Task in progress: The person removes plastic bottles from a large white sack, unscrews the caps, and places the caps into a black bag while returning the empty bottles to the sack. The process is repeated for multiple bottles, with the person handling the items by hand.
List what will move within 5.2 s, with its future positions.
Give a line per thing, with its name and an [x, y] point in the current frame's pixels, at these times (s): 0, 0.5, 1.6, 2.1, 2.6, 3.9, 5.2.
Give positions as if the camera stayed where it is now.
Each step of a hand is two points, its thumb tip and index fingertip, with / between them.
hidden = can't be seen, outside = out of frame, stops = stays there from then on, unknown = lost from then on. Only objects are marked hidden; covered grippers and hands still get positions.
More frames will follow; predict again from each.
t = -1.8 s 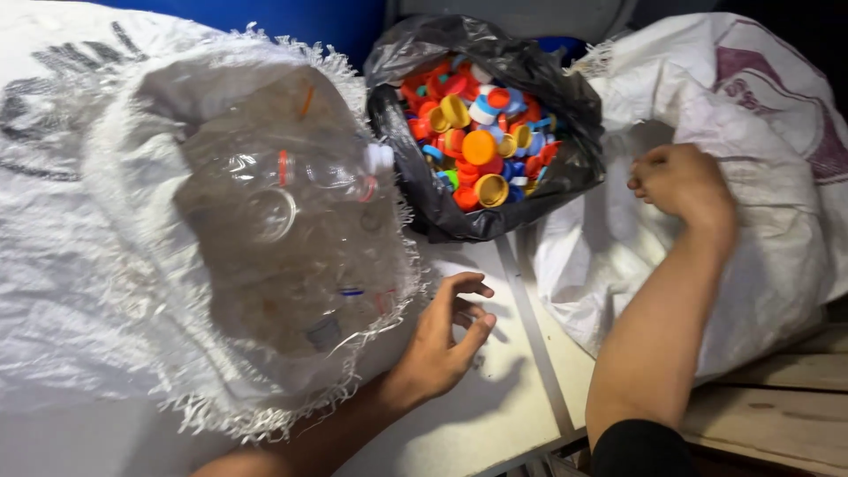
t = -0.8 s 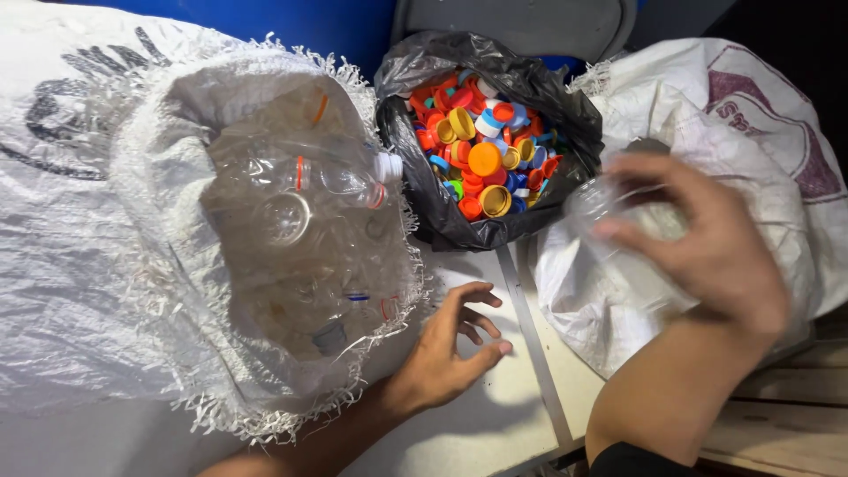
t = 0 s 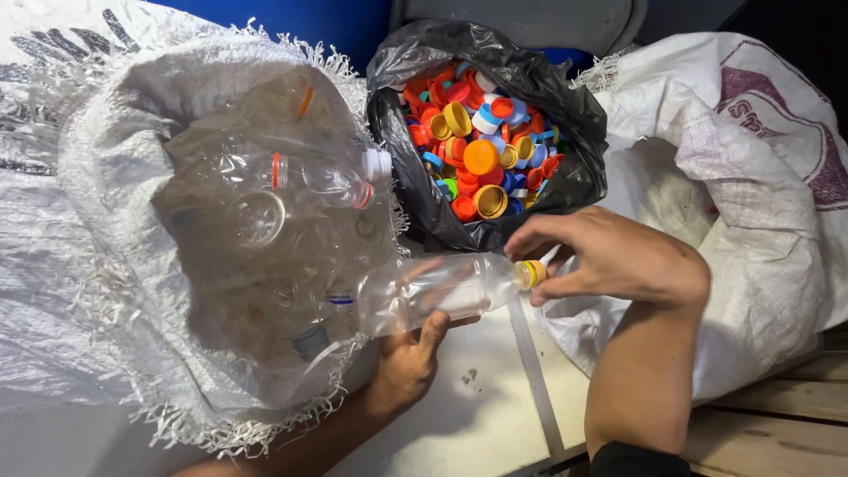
clear bottle with yellow neck ring: [440, 291] [512, 267] [486, 267] [496, 274] [490, 271] [485, 268] [394, 103]
yellow bottle cap: [538, 274] [602, 215] [561, 214] [575, 220] [562, 196] [554, 157] [554, 157]
frayed white woven sack with black print: [199, 232] [199, 232] [199, 232] [199, 232] [199, 232] [199, 232] [109, 240]
left hand: [447, 310]/[440, 266] [468, 323]/[430, 257] [413, 281]/[438, 287] [410, 282]/[448, 294] [411, 283]/[448, 296] [409, 284]/[446, 299] outside/[141, 13]
right hand: [527, 303]/[503, 249] [596, 202]/[572, 210] [552, 213]/[548, 198] [595, 240]/[583, 227] [572, 209]/[556, 181] [577, 165]/[571, 122] [475, 107]/[489, 81]

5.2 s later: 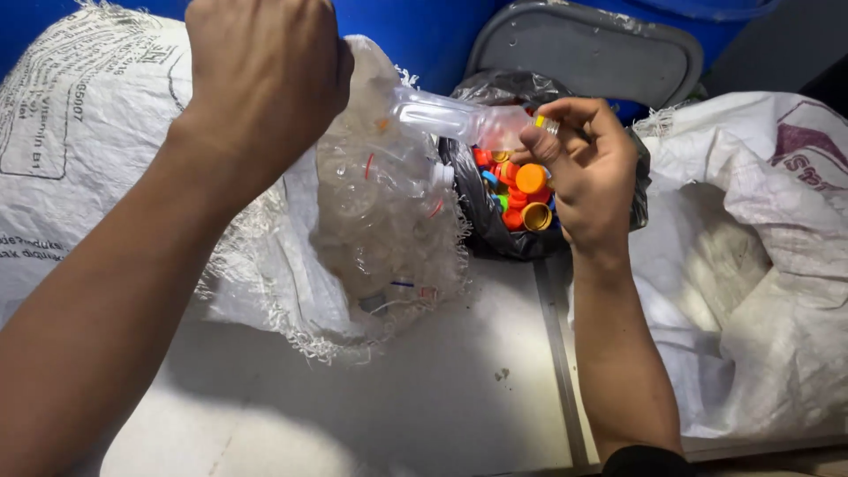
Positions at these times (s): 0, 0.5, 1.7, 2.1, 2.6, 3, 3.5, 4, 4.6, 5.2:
clear bottle with yellow neck ring: [466, 123] [381, 116] [376, 136] stops
small clear bottle with orange-red neck ring: hidden hidden hidden hidden [735, 245] [676, 235] [518, 332] [511, 338] [500, 362] [496, 383]
orange-red bottle cap: hidden hidden hidden hidden hidden [622, 174] [496, 262] [502, 272] [511, 287] [523, 269]
frayed white woven sack with black print: [245, 205] [267, 194] [304, 199] stops
left hand: [335, 37]/[313, 49] [359, 47]/[327, 66] [554, 366]/[558, 356] [551, 361]/[551, 352] [539, 343]/[543, 345] [535, 339]/[542, 330] [520, 289]/[526, 289] [531, 306]/[524, 298] [501, 315]/[520, 321] [488, 317]/[521, 341]
right hand: [530, 128]/[545, 110] [396, 146]/[421, 127] [708, 209]/[727, 206] [723, 202]/[738, 211] [691, 223]/[734, 230] [732, 217]/[708, 241] [554, 275]/[553, 256] [513, 266]/[521, 257] [514, 294]/[509, 283] [542, 295]/[508, 278]

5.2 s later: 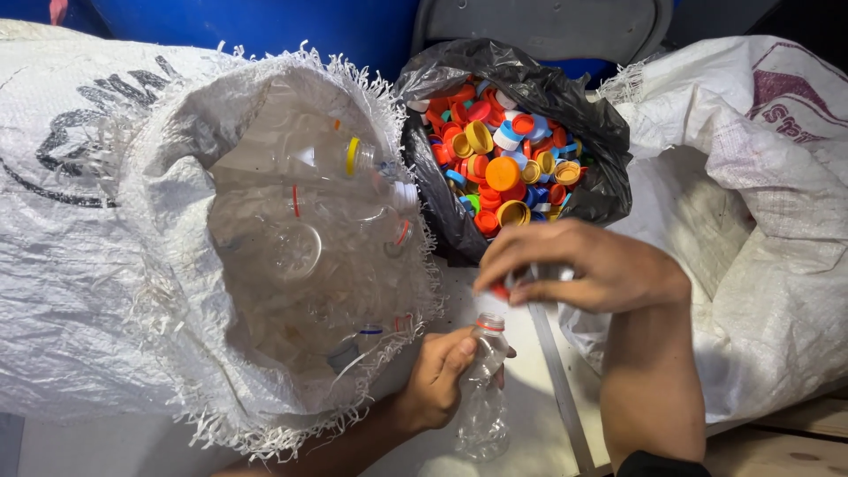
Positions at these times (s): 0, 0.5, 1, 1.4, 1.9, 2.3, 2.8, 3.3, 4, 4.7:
small clear bottle with orange-red neck ring: [484, 390] [484, 375] [518, 198] [349, 171] [316, 173] [373, 230] stops
left hand: [468, 336]/[506, 353] [470, 327]/[491, 332] [495, 361]/[502, 318] [507, 358]/[509, 317] [509, 351]/[511, 328] [498, 338]/[507, 317] [512, 340]/[512, 308] [518, 337]/[515, 303] stops
right hand: [525, 315]/[486, 303] [510, 283]/[486, 236] [583, 228]/[596, 198] [379, 233]/[382, 191] [331, 241]/[294, 236] [401, 235]/[360, 204] [655, 201]/[675, 180] [640, 173]/[655, 153] [660, 265]/[673, 240] [712, 229]/[726, 200]

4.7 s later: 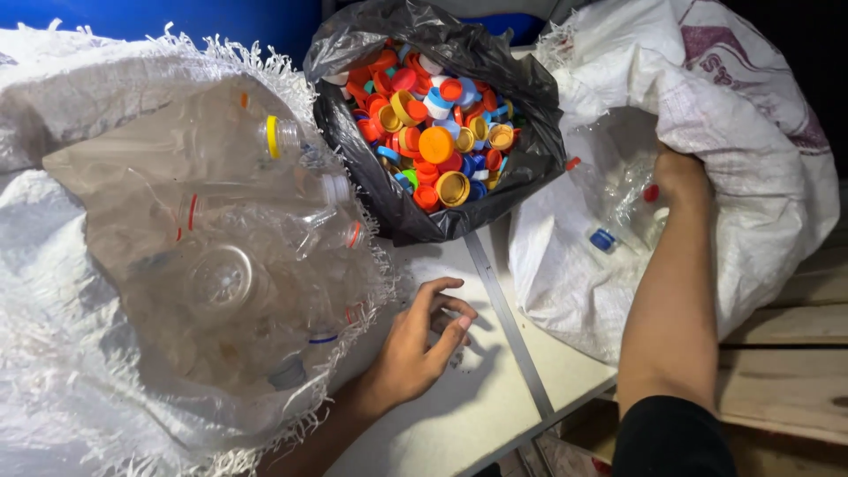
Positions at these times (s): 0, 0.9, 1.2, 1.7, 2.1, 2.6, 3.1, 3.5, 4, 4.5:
wide clear plastic bottle: hidden [627, 233] [551, 202] [440, 298] [441, 288] [447, 290] [434, 262] [320, 219] [200, 208] [246, 220]
white bottle cap: hidden [641, 196] [620, 149] [471, 226] [476, 227] [494, 137] [454, 127] stops
left hand: [464, 323]/[460, 286] [455, 326]/[451, 291] [457, 335]/[444, 286] [457, 327]/[409, 261] [427, 314]/[455, 309] [423, 312]/[458, 331] [409, 315]/[445, 302] [507, 452]/[508, 427] [130, 312]/outside outside
right hand: [640, 188]/[650, 159] [637, 234]/[653, 209] [574, 217]/[603, 123] [417, 226]/[479, 230] [426, 228]/[455, 224] [488, 173]/[475, 125] [501, 263]/[480, 212] [414, 227]/[420, 170] [226, 214]/[232, 158] [235, 287]/[222, 213]

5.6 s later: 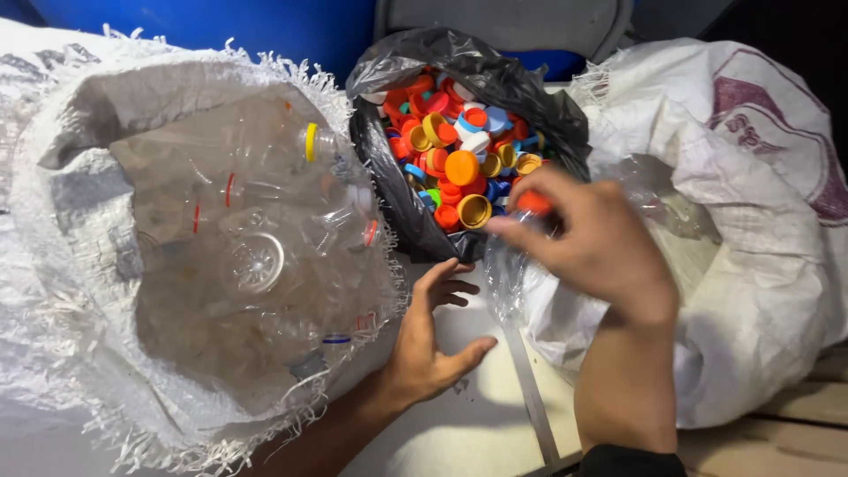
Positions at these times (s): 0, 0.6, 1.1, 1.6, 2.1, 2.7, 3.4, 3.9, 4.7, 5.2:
crumpled clear bottle with orange neck ring: [510, 265] [455, 320] [457, 342] [457, 319] [461, 294] [247, 282] [259, 159] [208, 129] [191, 145] [166, 161]
orange bottle cap: [533, 204] [458, 266] [473, 278] [537, 187] [507, 168] stops
left hand: [492, 342]/[451, 259] [489, 336]/[458, 281] [446, 340]/[478, 325] [442, 309]/[462, 308] [474, 328]/[464, 285] [477, 324]/[468, 268] [473, 315]/[448, 263] [463, 316]/[444, 265] [477, 322]/[470, 291] [470, 313]/[453, 274]
right hand: [497, 225]/[518, 207] [416, 259]/[462, 260] [439, 300]/[453, 286] [525, 217]/[516, 173] [484, 305]/[461, 252] [268, 311]/[285, 251] [319, 186]/[325, 119] [217, 162]/[198, 115] [165, 127]/[162, 116] [606, 178]/[607, 179]

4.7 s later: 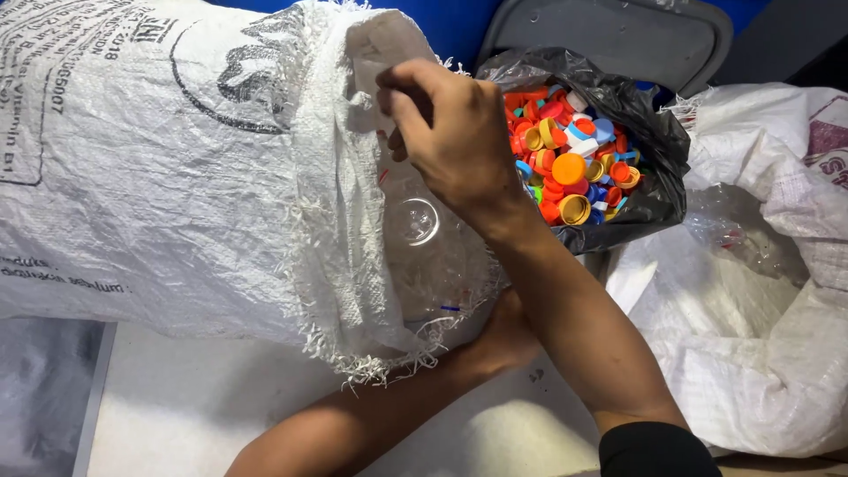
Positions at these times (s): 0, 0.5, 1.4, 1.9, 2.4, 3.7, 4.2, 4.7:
crumpled clear bottle with orange neck ring: [378, 113] [350, 124] stops
crushed clear bottle with blue neck ring: hidden [702, 211] [730, 204] [577, 265] [577, 272] [584, 258] [566, 233] [484, 252]
blue bottle cap: hidden hidden [803, 152] [616, 207] [628, 219] [613, 166] stops
left hand: [567, 312]/[561, 283] [566, 301]/[549, 264] [568, 300]/[552, 259] [575, 317]/[546, 254] [559, 310]/[556, 269] [546, 291]/[542, 264] [561, 311]/[555, 289] [493, 318]/[493, 308]
right hand: [388, 91]/[381, 83] [720, 189]/[717, 191] [726, 213]/[781, 142] [587, 243]/[619, 213] [606, 236]/[617, 211] [637, 239]/[627, 208] [630, 234]/[633, 195] [487, 279]/[496, 243]

